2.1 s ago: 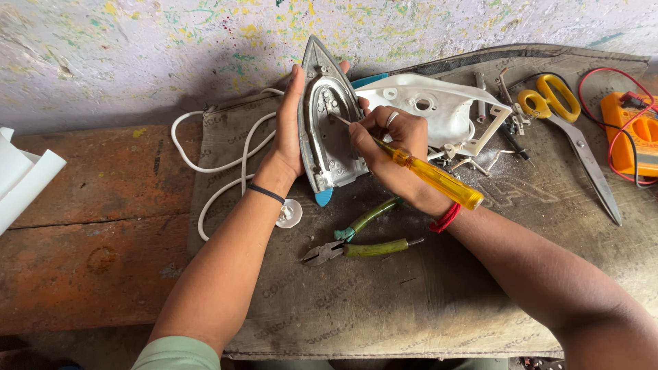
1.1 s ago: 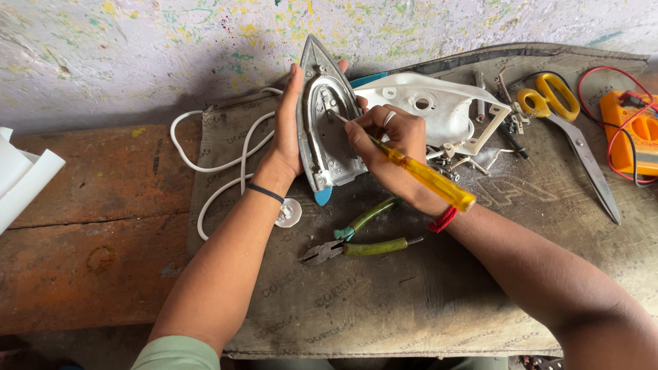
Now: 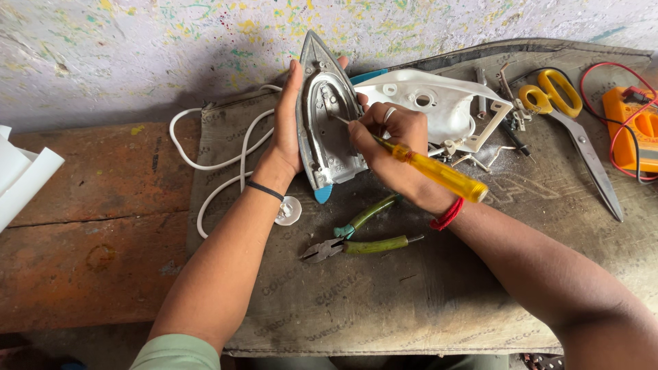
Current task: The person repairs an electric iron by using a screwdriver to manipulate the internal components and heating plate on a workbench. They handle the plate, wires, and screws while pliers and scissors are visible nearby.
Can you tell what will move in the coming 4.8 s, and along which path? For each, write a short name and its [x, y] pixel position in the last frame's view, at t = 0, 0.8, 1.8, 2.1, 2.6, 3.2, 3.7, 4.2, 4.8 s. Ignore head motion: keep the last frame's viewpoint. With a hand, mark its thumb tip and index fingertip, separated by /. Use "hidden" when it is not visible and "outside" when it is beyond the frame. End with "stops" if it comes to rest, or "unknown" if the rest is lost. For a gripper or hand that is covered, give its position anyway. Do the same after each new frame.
yellow-handled screwdriver: [411, 157] [413, 154] [411, 155] [407, 156] [409, 156] [414, 155] [411, 155] [408, 157] [415, 171]
left hand: [289, 61]/[349, 62] [288, 61]/[348, 60] [288, 60]/[348, 60] [289, 61]/[348, 61] [288, 60]/[347, 60] [289, 61]/[349, 61] [289, 60]/[349, 60] [291, 61]/[350, 59] [300, 73]/[367, 65]
right hand: [351, 123]/[357, 133] [354, 122]/[358, 134] [352, 120]/[358, 131] [350, 120]/[358, 129] [352, 120]/[358, 128] [353, 121]/[359, 133] [352, 121]/[358, 129] [351, 120]/[357, 128] [374, 120]/[381, 126]

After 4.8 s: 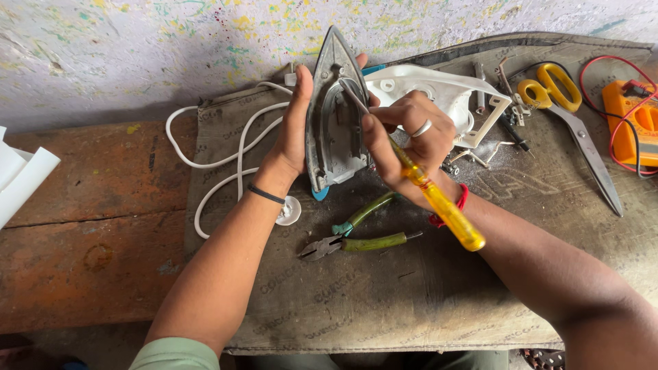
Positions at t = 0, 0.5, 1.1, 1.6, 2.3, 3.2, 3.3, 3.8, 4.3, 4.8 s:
grey metal iron soleplate: [337, 115] [347, 120] [332, 120] [340, 126] [345, 129] [357, 137] [358, 137] [357, 136] stops
yellow-handled screwdriver: [412, 169] [416, 182] [427, 153] [439, 167] [439, 194] [444, 219] [441, 225] [457, 214] [432, 228] [446, 213]
left hand: [295, 67]/[364, 59] [322, 89]/[372, 64] [301, 78]/[359, 61] [315, 97]/[370, 75] [330, 106]/[381, 84] [351, 121]/[395, 99] [350, 121]/[394, 98] [352, 120]/[394, 96] [350, 114]/[391, 91] [348, 109]/[391, 98]
right hand: [371, 116]/[378, 123] [377, 120]/[380, 118] [383, 96]/[388, 87] [384, 118]/[383, 119] [388, 130]/[386, 134] [392, 152]/[396, 148] [380, 157]/[387, 165] [401, 139]/[420, 163] [362, 154]/[370, 162] [397, 146]/[404, 152]

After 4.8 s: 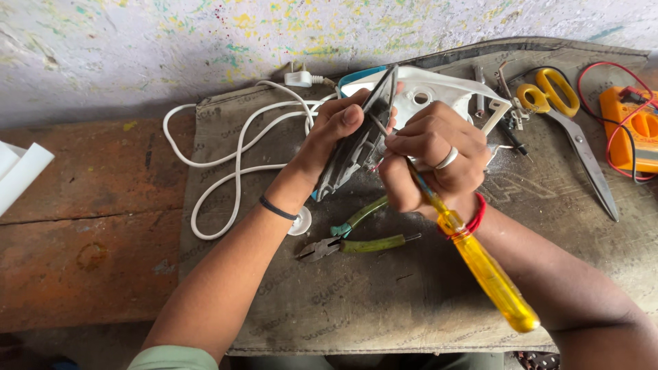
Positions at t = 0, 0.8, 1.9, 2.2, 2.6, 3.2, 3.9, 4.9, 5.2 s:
grey metal iron soleplate: [359, 135] [358, 136] [360, 137] [358, 135] [360, 139] [359, 136] [355, 132] [346, 121] [346, 120]
yellow-handled screwdriver: [450, 221] [432, 238] [483, 209] [485, 206] [445, 237] [439, 226] [431, 225] [451, 192] [453, 184]
left hand: [354, 113]/[396, 101] [354, 115]/[397, 94] [363, 116]/[397, 96] [361, 113]/[392, 106] [362, 116]/[395, 98] [358, 109]/[392, 91] [349, 100]/[388, 88] [331, 77]/[367, 67] [331, 77]/[367, 67]
right hand: [402, 151]/[409, 157] [379, 164]/[382, 173] [418, 125]/[414, 136] [413, 135]/[410, 146] [389, 179]/[407, 170] [385, 151]/[403, 164] [383, 164]/[381, 164] [372, 148]/[376, 156] [368, 145]/[370, 151]

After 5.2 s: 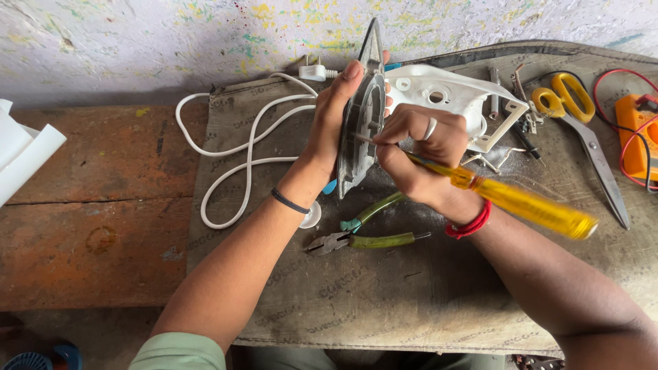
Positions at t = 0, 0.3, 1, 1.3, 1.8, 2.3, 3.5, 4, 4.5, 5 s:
yellow-handled screwdriver: [471, 182] [465, 184] [469, 180] [466, 184] [463, 185] [468, 180] [464, 198] [461, 201] [457, 212] [461, 200]
right hand: [385, 140]/[387, 146] [390, 129]/[390, 135] [383, 135]/[385, 139] [383, 142]/[383, 146] [386, 138]/[386, 147] [384, 141]/[387, 143] [386, 152]/[388, 156] [394, 145]/[390, 149] [386, 150]/[380, 157] [384, 157]/[384, 161]

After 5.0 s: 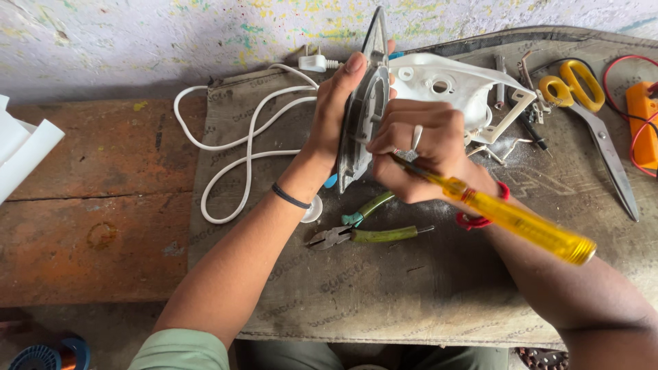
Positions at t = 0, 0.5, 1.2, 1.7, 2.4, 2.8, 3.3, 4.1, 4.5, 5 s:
grey metal iron soleplate: [364, 105] [364, 101] [357, 99] [356, 97] [356, 96] [357, 96] [355, 94] [360, 90] [357, 93] [355, 92]
yellow-handled screwdriver: [464, 193] [461, 184] [447, 184] [453, 168] [456, 163] [459, 168] [450, 179] [459, 167] [468, 140] [468, 125]
left hand: [353, 61]/[388, 49] [353, 61]/[387, 44] [337, 46]/[383, 41] [332, 46]/[380, 39] [332, 48]/[379, 41] [333, 48]/[378, 39] [327, 41]/[373, 39] [356, 61]/[377, 74] stops
right hand: [384, 150]/[385, 154] [388, 125]/[387, 132] [371, 144]/[366, 146] [368, 140]/[367, 140] [369, 140]/[368, 138] [375, 138]/[374, 138] [372, 143]/[369, 142] [383, 133]/[380, 135] [375, 124]/[379, 132] [375, 125]/[377, 126]

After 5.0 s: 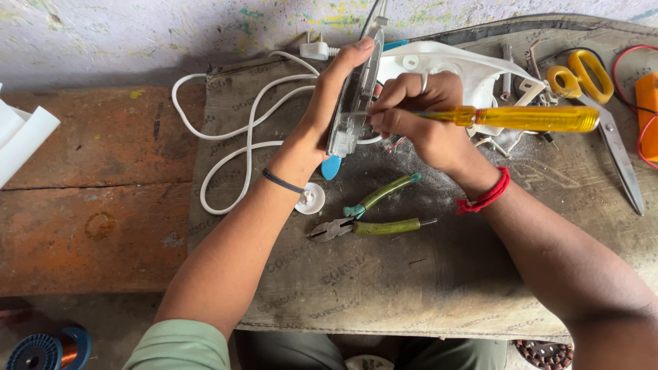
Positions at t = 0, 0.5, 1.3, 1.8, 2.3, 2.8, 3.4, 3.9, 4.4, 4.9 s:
right hand: [377, 116]/[379, 117] [391, 94]/[389, 105] [389, 99]/[389, 110] [393, 90]/[388, 97] [389, 99]/[385, 106] [378, 114]/[380, 123] [387, 99]/[385, 106] [378, 112]/[379, 124] [382, 116]/[384, 119] [382, 112]/[383, 120]

